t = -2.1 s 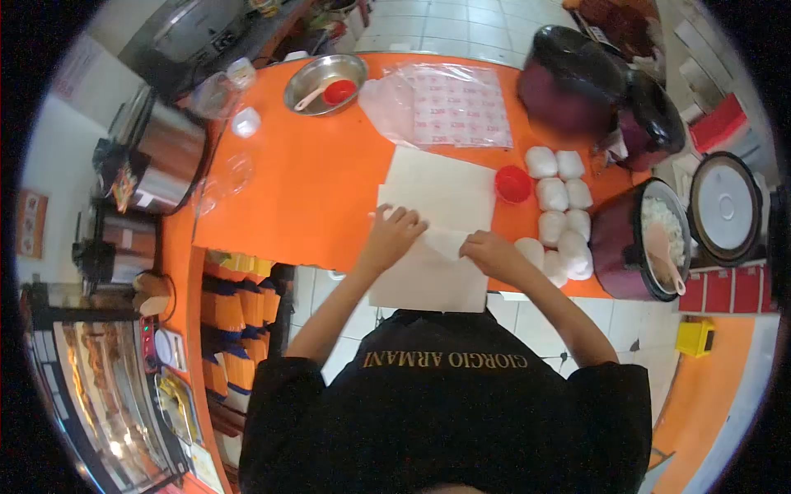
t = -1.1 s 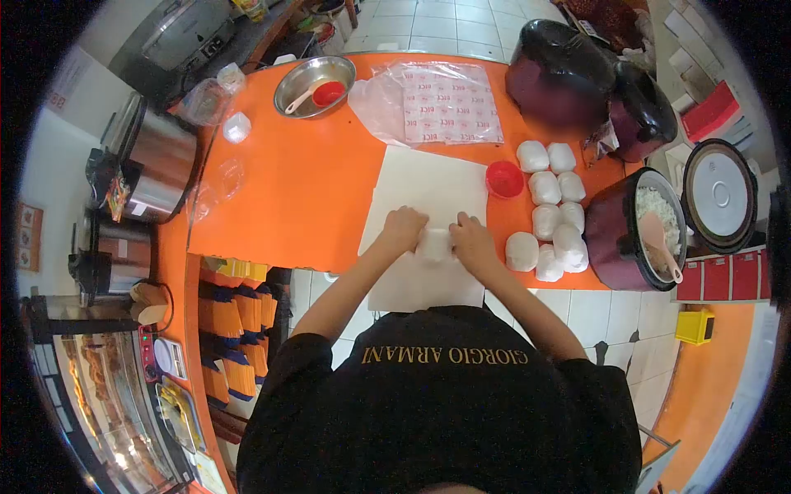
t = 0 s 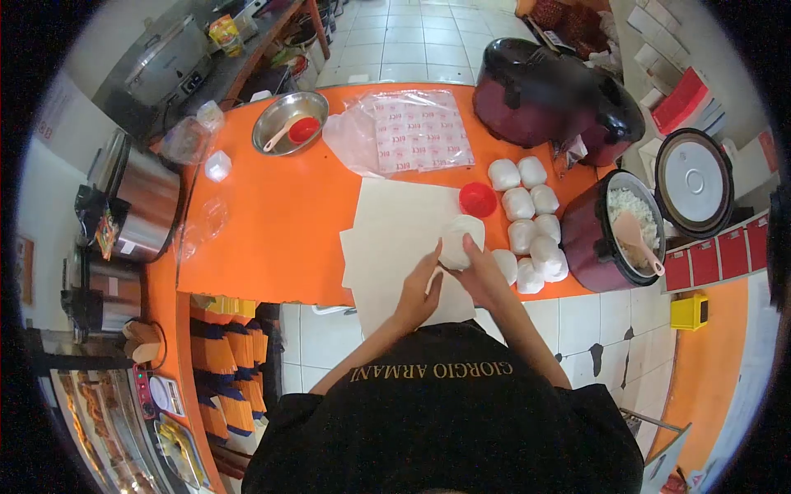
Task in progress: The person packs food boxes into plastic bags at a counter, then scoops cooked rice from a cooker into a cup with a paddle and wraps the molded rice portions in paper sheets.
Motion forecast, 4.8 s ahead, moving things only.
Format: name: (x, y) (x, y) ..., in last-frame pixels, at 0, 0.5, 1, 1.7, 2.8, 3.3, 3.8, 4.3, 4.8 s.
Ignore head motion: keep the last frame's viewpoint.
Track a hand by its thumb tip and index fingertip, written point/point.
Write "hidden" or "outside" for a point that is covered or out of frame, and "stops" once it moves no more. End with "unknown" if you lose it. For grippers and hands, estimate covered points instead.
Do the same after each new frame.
red plastic cup: (477, 199) (477, 199) (487, 180) (649, 187) (655, 195) (668, 223) (666, 229) (655, 234) (662, 223)
pink rice paddle: (633, 236) (633, 236) (632, 232) (605, 215) (618, 233) (647, 226) (647, 240) (642, 236) (655, 244)
white paper wrap with rice: (461, 241) (485, 229) (501, 229) stops
left hand: (437, 274)/(439, 240) (420, 248)/(400, 210) (478, 206)/(474, 188) (636, 210)/(627, 205) (645, 221)/(623, 177) (644, 248)/(661, 211) (644, 249)/(656, 209) (636, 255)/(639, 214) (637, 246)/(650, 203)
right hand: (466, 236)/(450, 232) (488, 219)/(506, 217) (647, 237)/(651, 229) (626, 234)/(625, 229) (641, 235)/(634, 238) (665, 236)/(664, 241) (664, 261)/(667, 262) (660, 264)/(662, 260) (673, 266)/(673, 262)

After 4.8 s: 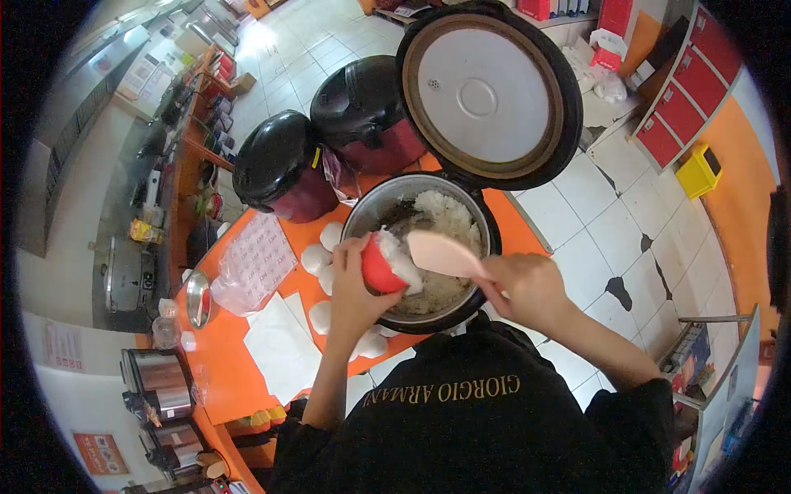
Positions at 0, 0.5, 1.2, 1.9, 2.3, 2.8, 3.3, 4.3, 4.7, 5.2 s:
red plastic cup: (382, 264) (380, 273) (381, 279) (386, 281) (380, 273) (376, 263) (381, 271) (306, 354) (266, 359) (256, 353)
pink rice paddle: (450, 257) (419, 273) (433, 251) (433, 251) (408, 275) (418, 276) (410, 229) (419, 273) stops
left hand: (402, 292)/(374, 235) (409, 309)/(373, 240) (400, 322)/(363, 245) (409, 322)/(367, 250) (409, 304)/(366, 245) (407, 285)/(342, 241) (411, 295)/(352, 246) (291, 398)/(256, 314) (286, 391)/(271, 379) (283, 394)/(273, 388)
right hand: (480, 283)/(484, 273) (457, 283)/(457, 293) (462, 261)/(463, 285) (460, 263)/(464, 290) (436, 298)/(441, 314) (455, 286)/(459, 328) (445, 256)/(440, 263) (314, 329)/(298, 342) (255, 361)/(257, 347) (256, 366)/(238, 344)

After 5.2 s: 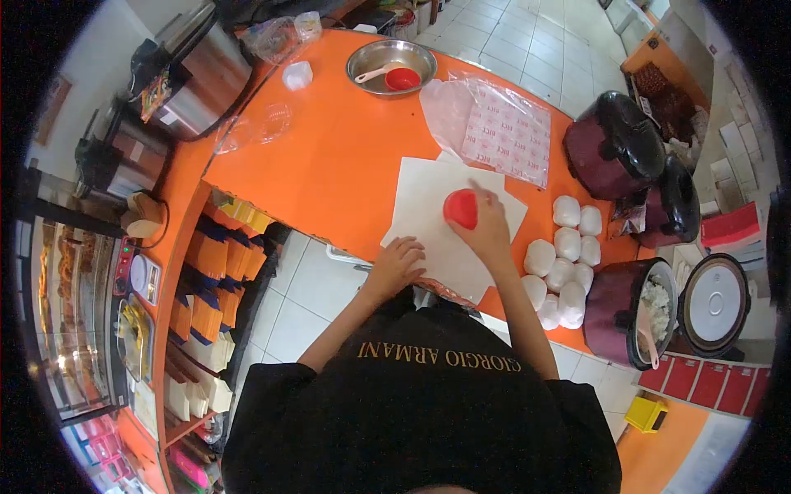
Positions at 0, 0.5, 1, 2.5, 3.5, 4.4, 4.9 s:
red plastic cup: (461, 209) (533, 209) stops
white paper wrap with rice: (445, 225) (450, 222) (446, 238) (459, 242) (450, 247) (481, 276) (484, 251)
left hand: (421, 270)/(421, 254) (425, 258)/(423, 252) (399, 266)/(407, 251) (449, 239)/(464, 205) (434, 241)/(446, 219) (469, 265)/(483, 253) (460, 271)/(470, 232)
right hand: (452, 222)/(472, 184) (496, 230)/(521, 209) (480, 289)/(481, 282) (481, 260)/(477, 239) (471, 254)/(478, 234) (500, 264)/(477, 257) (502, 236)/(496, 229)

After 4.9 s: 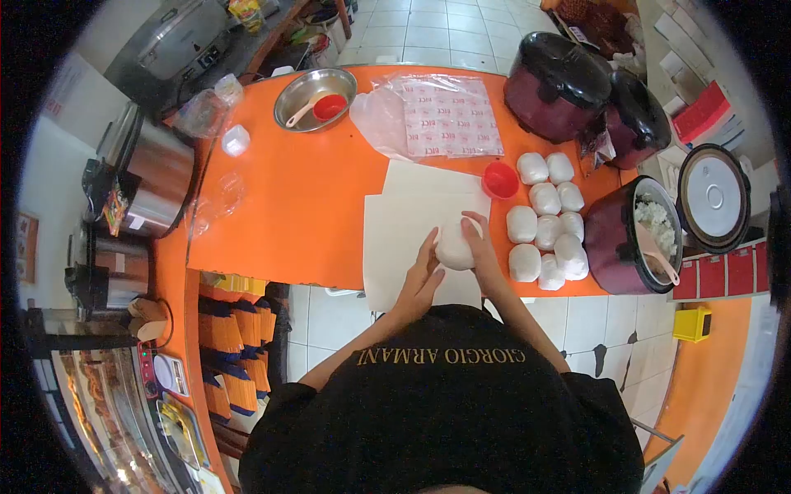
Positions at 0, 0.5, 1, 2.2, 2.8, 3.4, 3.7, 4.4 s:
red plastic cup: (499, 180) (499, 180) (501, 181) (582, 188) (659, 203) (656, 199) (664, 203) (673, 225)
pink rice paddle: (653, 249) (653, 249) (653, 249) (646, 241) (645, 230) (640, 237) (641, 240) (686, 234)
white paper wrap with rice: (457, 242) (461, 245) hidden hidden (550, 189) stops
left hand: (439, 271)/(434, 231) (426, 260)/(432, 233) (487, 197)/(498, 175) (583, 220)/(558, 159) (659, 229)/(645, 189) (658, 223)/(644, 188) (665, 225)/(650, 187) (663, 245)/(675, 213)
right hand: (468, 222)/(462, 216) (466, 228)/(471, 226) (447, 246)/(467, 213) (653, 253)/(661, 248) (651, 246)/(648, 245) (649, 249)/(650, 244) (648, 250)/(647, 246) (690, 249)/(689, 247)

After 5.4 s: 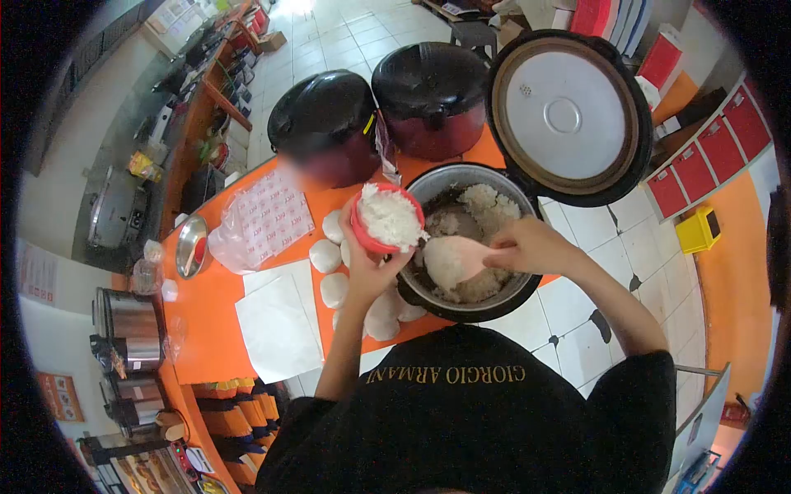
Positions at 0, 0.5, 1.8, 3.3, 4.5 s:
red plastic cup: (387, 220) (440, 227) (440, 234) (259, 328) (254, 278)
pink rice paddle: (465, 257) (466, 228) (463, 241) (393, 321) (393, 321)
left hand: (415, 250)/(359, 200) (460, 254)/(427, 196) (459, 270)/(430, 203) (273, 353)/(256, 339) (246, 358)/(238, 350)
right hand: (492, 269)/(501, 263) (490, 271)/(492, 262) (493, 263)/(487, 274) (263, 339)/(249, 320) (291, 352)/(278, 340)

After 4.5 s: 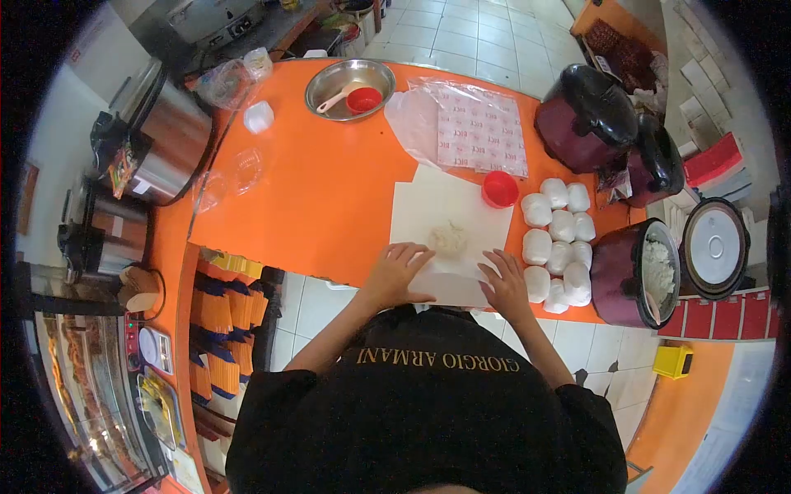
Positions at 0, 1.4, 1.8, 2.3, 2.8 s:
white paper wrap with rice: (447, 242) (447, 256) stops
left hand: (423, 269)/(428, 254) (442, 252)/(438, 225) (449, 256)/(461, 227) (411, 253)/(424, 248) (420, 268)/(425, 258)
right hand: (480, 286)/(481, 266) (487, 227)/(498, 217) (481, 273)/(474, 267) (485, 282)/(476, 277) (475, 272)/(470, 263)

